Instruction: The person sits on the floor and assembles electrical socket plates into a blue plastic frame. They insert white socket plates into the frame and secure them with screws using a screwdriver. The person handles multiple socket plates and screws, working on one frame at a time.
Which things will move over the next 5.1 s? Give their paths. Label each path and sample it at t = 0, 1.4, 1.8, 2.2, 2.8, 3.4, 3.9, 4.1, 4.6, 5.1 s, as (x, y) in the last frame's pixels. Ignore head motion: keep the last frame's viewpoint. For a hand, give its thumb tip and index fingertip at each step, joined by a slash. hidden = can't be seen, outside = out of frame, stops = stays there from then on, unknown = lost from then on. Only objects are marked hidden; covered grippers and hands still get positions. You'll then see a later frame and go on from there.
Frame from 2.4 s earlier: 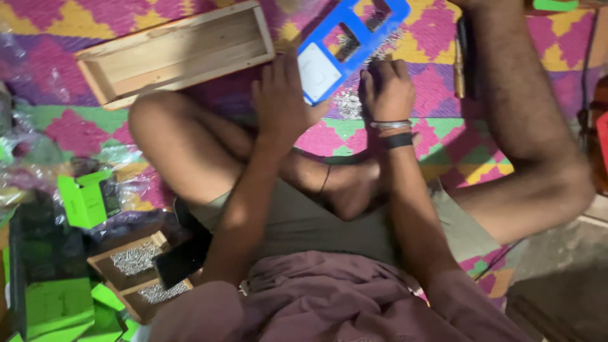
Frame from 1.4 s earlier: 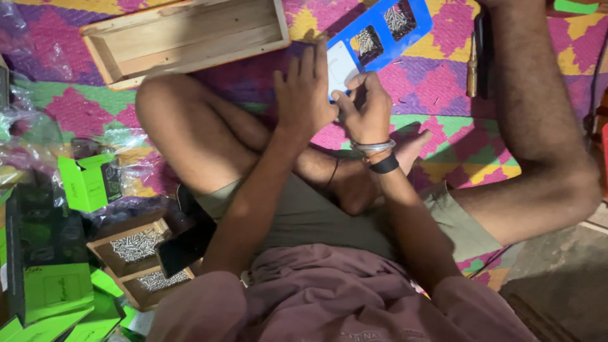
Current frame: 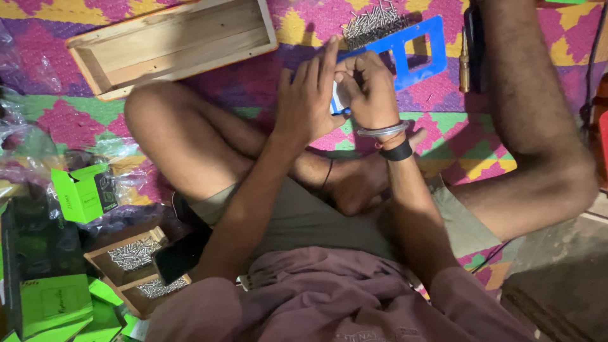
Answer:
blue plastic frame with white socket plates: (388, 63) (393, 61) (389, 58) (372, 64) (390, 51) (358, 49) (320, 36) (332, 40) (336, 41) (345, 52)
left hand: (341, 117)/(332, 39) (345, 110)/(338, 74) (337, 97)/(329, 71) (316, 90)/(314, 86) (356, 139)/(374, 82) (331, 125)/(336, 67) (282, 86)/(317, 56) (290, 87)/(328, 63) (293, 87)/(330, 65) (302, 93)/(339, 80)
right hand: (340, 77)/(342, 71) (428, 55)/(412, 74) (424, 56)/(411, 75) (408, 59)/(400, 81) (407, 57)/(401, 76) (396, 58)/(383, 65) (363, 93)/(362, 87) (361, 85)/(366, 85) (362, 88)/(366, 86) (362, 67)/(356, 64)

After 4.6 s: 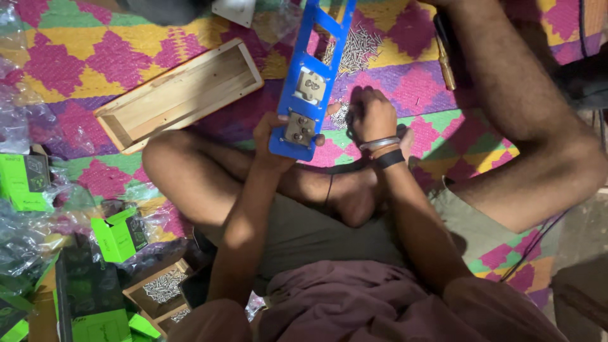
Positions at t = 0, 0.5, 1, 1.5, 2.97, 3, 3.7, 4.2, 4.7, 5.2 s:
blue plastic frame with white socket plates: (315, 68) (327, 76) (326, 77) (317, 69) (304, 65) (304, 65) (300, 67) (344, 78) (350, 84) (351, 87)
left hand: (284, 115)/(316, 89) (295, 118)/(327, 101) (293, 118)/(326, 104) (279, 112)/(314, 89) (272, 117)/(303, 85) (271, 118)/(302, 86) (277, 106)/(295, 103) (316, 120)/(337, 99) (320, 129)/(338, 82) (320, 131)/(340, 86)
right hand: (354, 103)/(358, 101) (347, 86)/(342, 84) (342, 83)/(342, 84) (358, 89)/(344, 78) (346, 106)/(344, 99) (346, 107)/(344, 99) (344, 100)/(342, 98) (363, 88)/(364, 83) (354, 87)/(353, 85) (355, 88)/(357, 86)

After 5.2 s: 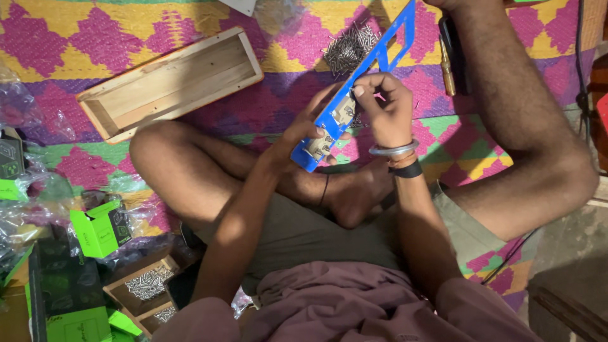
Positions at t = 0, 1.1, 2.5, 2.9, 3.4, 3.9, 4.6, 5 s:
blue plastic frame with white socket plates: (353, 87) (348, 86) (344, 86) (350, 80) (353, 75) (353, 75) (356, 84) (355, 84)
left hand: (320, 133)/(341, 86) (325, 125)/(337, 80) (332, 117)/(335, 71) (329, 132)/(339, 81) (328, 139)/(337, 84) (329, 139)/(338, 83) (330, 143)/(342, 86) (331, 142)/(344, 86)
right hand: (358, 89)/(359, 87) (354, 83)/(355, 85) (350, 77)/(353, 81) (355, 85)/(353, 88) (353, 94)/(357, 88) (353, 93)/(355, 91) (364, 85)/(369, 92) (363, 86)/(367, 93)

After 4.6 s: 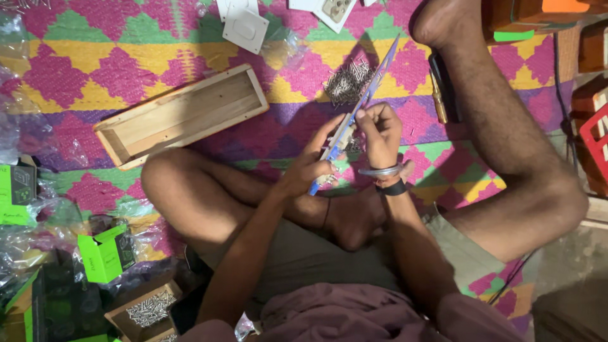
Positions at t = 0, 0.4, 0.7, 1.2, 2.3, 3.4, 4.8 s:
blue plastic frame with white socket plates: (353, 114) (352, 115) (350, 123) (351, 116) (371, 113) (308, 80) (340, 90)
left hand: (330, 169)/(341, 117) (331, 168)/(343, 116) (335, 159)/(343, 114) (325, 147)/(339, 118) (310, 133)/(342, 133) (256, 117)/(284, 101) (290, 119)/(318, 115)
right hand: (361, 115)/(365, 121) (360, 116)/(364, 122) (359, 120)/(363, 124) (360, 108)/(360, 106) (374, 100)/(379, 111) (353, 142)/(354, 133) (340, 124)/(338, 123)

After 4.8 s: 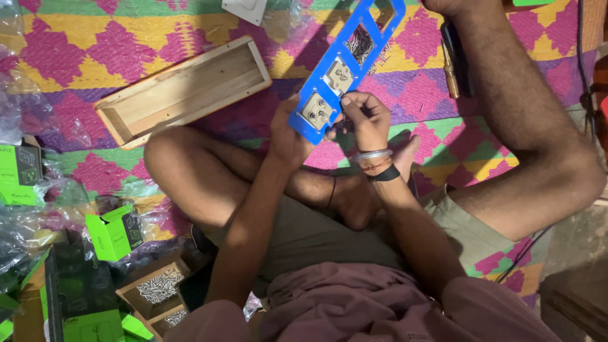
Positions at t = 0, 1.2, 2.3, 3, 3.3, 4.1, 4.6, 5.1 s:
blue plastic frame with white socket plates: (346, 63) (327, 55) (348, 65) (363, 71) (362, 73) (353, 79) (356, 79) (359, 77)
left hand: (294, 94)/(323, 90) (279, 93)/(304, 86) (306, 86)/(332, 86) (317, 106)/(335, 88) (321, 105)/(335, 86) (312, 93)/(327, 81) (320, 88)/(338, 78) (320, 89)/(338, 79)
right hand: (346, 100)/(344, 99) (348, 115)/(352, 104) (366, 97)/(366, 94) (354, 95)/(355, 87) (353, 94)/(354, 87) (391, 9)/outside outside outside

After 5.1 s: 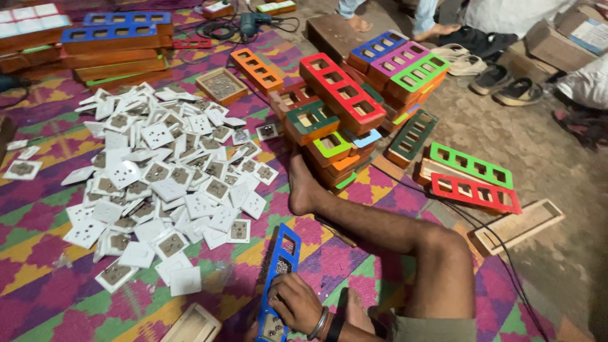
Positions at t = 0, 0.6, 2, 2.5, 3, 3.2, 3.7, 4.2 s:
blue plastic frame with white socket plates: (279, 283) (280, 286) (287, 287) (287, 287) (288, 291) (288, 293) (290, 288) (287, 274)
left hand: (265, 306)/(278, 289) (263, 309)/(276, 290) (265, 312)/(277, 293) (266, 315)/(278, 294) (267, 320)/(277, 294) (269, 318)/(275, 294) (277, 321)/(275, 299) (296, 334)/(284, 302)
right hand: (282, 186)/(289, 130) (279, 184)/(293, 129) (275, 299)/(279, 293) (279, 303)/(284, 295) (281, 305)/(283, 296) (282, 303)/(282, 295) (285, 300)/(284, 293) (304, 256)/(299, 260)

